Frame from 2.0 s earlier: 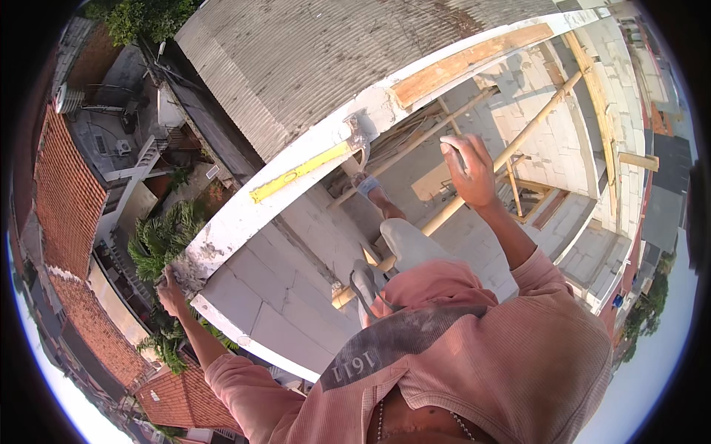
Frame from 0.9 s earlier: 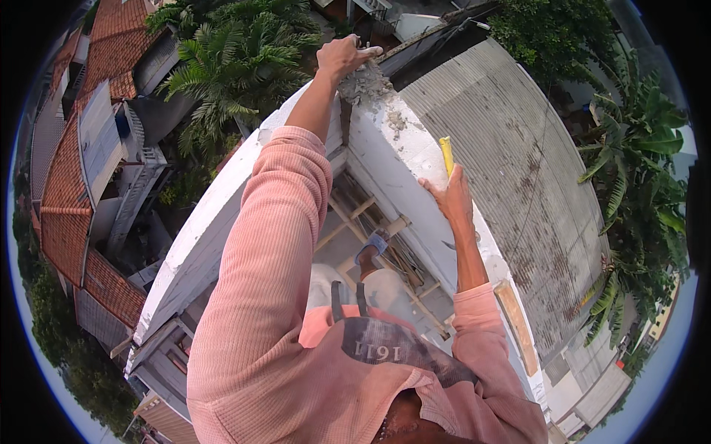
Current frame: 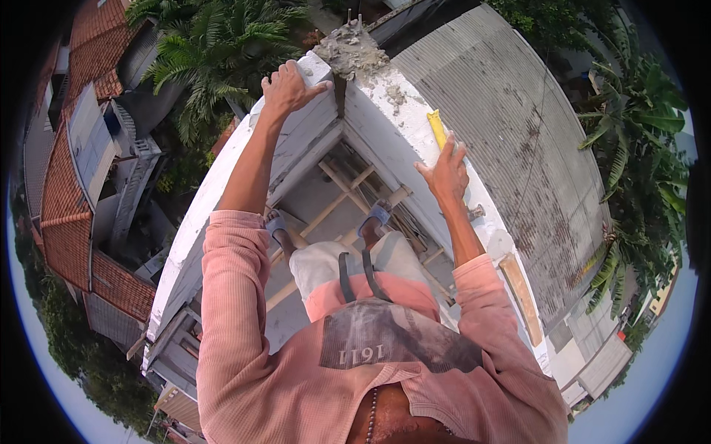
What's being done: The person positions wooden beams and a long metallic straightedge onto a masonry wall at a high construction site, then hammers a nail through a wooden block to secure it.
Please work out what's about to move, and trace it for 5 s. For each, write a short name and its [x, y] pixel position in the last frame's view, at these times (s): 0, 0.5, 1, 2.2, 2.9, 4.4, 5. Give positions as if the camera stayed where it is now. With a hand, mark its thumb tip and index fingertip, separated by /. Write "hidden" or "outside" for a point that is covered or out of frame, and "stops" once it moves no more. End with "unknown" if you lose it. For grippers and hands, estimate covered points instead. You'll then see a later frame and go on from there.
yellow-handled claw hammer: [443, 144] [443, 144] [443, 144] [435, 155] [246, 229] [207, 184] [207, 186]
left hand: [326, 84]/[294, 66] [312, 59]/[307, 56] [249, 112]/[222, 100] unknown
right hand: [420, 167]/[455, 136] [419, 165]/[451, 134] [417, 165]/[450, 134] [428, 144]/[441, 134] [228, 199]/[244, 191] [351, 76]/[363, 44] [303, 23]/[312, 35]

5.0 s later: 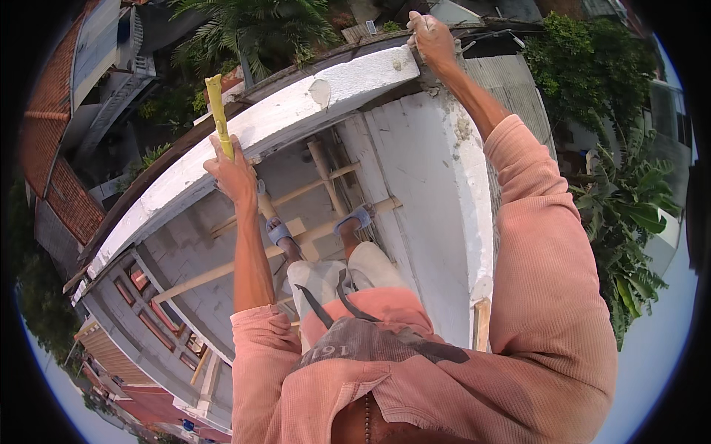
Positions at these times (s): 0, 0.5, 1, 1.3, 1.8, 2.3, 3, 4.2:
yellow-handled claw hammer: [224, 135] [230, 155] [234, 160] [240, 155] [249, 122] [247, 120] [216, 217] [359, 335]
left hand: [235, 138]/[213, 136] [238, 151]/[217, 151] [242, 152]/[239, 171] [247, 156]/[216, 152] [261, 135]/[223, 132] [260, 129]/[221, 128] [223, 220]/[206, 218] [358, 332]/[371, 329]
right hand: [412, 14]/[409, 29] [421, 25]/[423, 42] [426, 26]/[428, 42] [423, 23]/[427, 39] [426, 15]/[430, 24] [410, 15]/[421, 5] [294, 113]/[257, 92] [201, 157]/[168, 148]

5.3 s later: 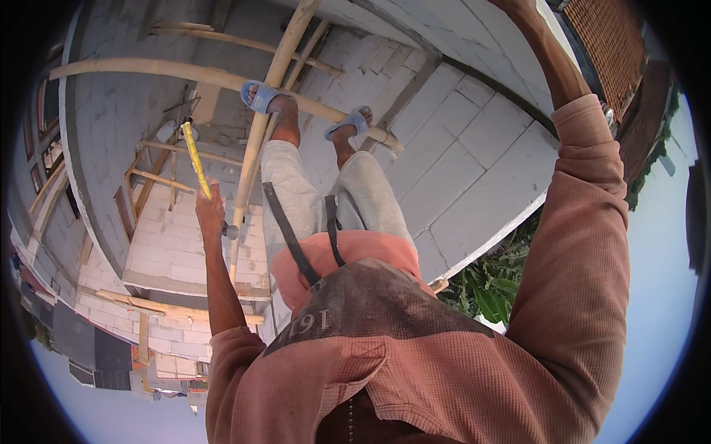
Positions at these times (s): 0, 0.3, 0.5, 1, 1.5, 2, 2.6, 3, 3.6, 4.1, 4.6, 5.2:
yellow-handled claw hammer: [203, 181] [203, 168] [194, 160] [211, 196] [256, 218] [259, 232] [288, 256] [331, 296] [403, 312] [425, 322] [423, 305] [418, 305]
left hand: [214, 182]/[208, 179] [211, 166]/[207, 173] [200, 156]/[199, 162] [217, 201]/[217, 206] [262, 217]/[271, 227] [265, 232]/[273, 236] [299, 257]/[294, 257] [338, 295]/[339, 296] [408, 304]/[412, 303] [423, 315]/[426, 314] [411, 288]/[413, 284] [409, 291]/[410, 291]

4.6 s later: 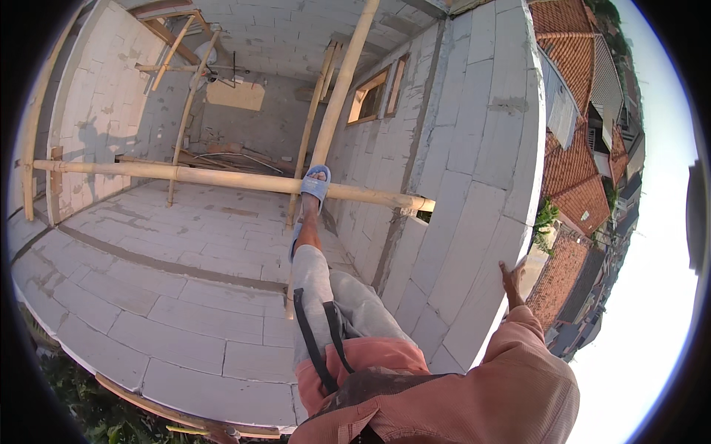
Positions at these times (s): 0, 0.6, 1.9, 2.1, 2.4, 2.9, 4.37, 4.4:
yellow-handled claw hammer: [200, 433] [194, 428] [210, 428] [206, 417] [205, 412] [196, 405] [226, 416] [220, 413]
short wooden plank: [183, 418] [183, 418] [183, 418] [183, 418] [183, 418] [183, 418] [168, 407] [165, 407]
left hand: [201, 410]/[201, 408] [197, 410]/[193, 410] [210, 426]/[211, 430] [207, 415]/[209, 418] [210, 412]/[208, 418] [206, 405]/[196, 413] [215, 416]/[214, 407] [211, 413]/[210, 404]
right hand: [501, 265]/[528, 256] [499, 266]/[527, 258] [445, 238]/[468, 219] [277, 260]/[271, 236] [170, 392]/[159, 398] [162, 389]/[154, 411] [159, 384]/[162, 395] [159, 385]/[162, 396]

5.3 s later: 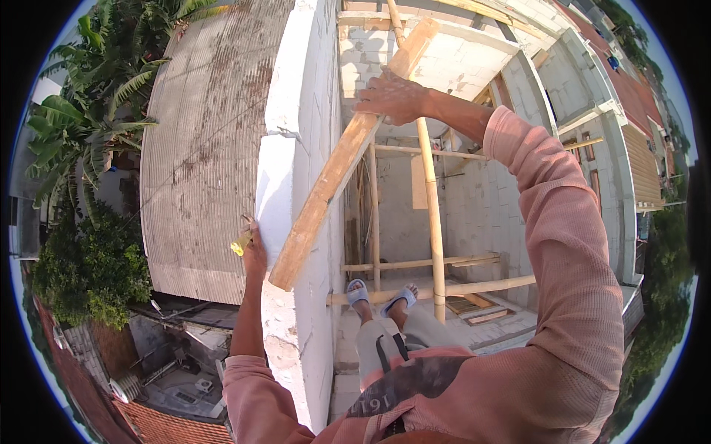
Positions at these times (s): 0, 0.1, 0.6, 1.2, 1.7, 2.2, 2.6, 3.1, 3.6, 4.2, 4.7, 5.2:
yellow-handled claw hammer: [242, 239] [241, 238] [232, 240] [236, 244] [248, 242] [254, 244] [244, 245] [243, 245] [238, 255] [238, 248] [241, 256] [238, 269]
short wooden plank: [351, 147] [386, 139] [492, 252] [344, 122] hidden hidden hidden hidden hidden hidden [352, 42] [343, 16]
left hand: [253, 226]/[260, 230] [252, 225]/[258, 233] [249, 227]/[246, 233] [254, 238]/[243, 234] [256, 227]/[252, 232] [261, 231]/[256, 231] [252, 224]/[247, 230] [247, 225]/[245, 241] [244, 229]/[241, 245] [246, 226]/[240, 242] [247, 235]/[243, 243] [244, 245]/[241, 256]
right hand: [388, 115]/[357, 110] [433, 115]/[407, 96] [492, 275]/[500, 255] [352, 150]/[365, 116] unknown

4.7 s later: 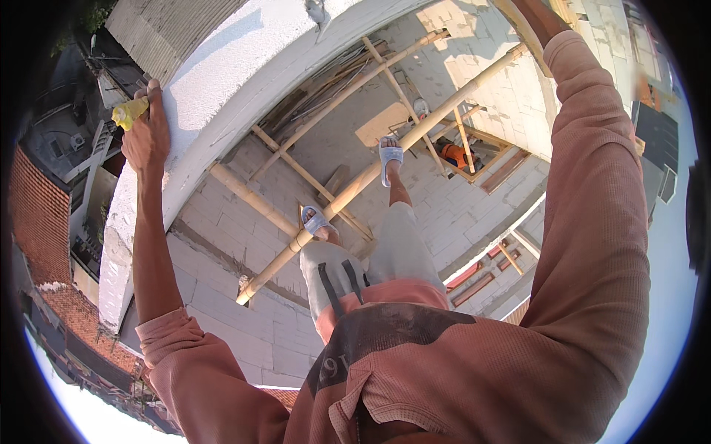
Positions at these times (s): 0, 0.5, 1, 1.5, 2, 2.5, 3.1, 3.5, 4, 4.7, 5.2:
yellow-handled claw hammer: [132, 109] [120, 125] [117, 136] [120, 139] [120, 149] outside outside outside outside outside outside
short wooden plank: [524, 31] [547, 9] [578, 23] [574, 16] [555, 2] outside outside outside outside outside outside
left hand: [155, 88]/[151, 86] [144, 97]/[139, 99] [138, 101]/[142, 105] [139, 103]/[142, 112] [131, 116]/[135, 120] outside outside outside outside outside outside
right hand: [490, 11]/outside outside outside outside outside outside outside unknown

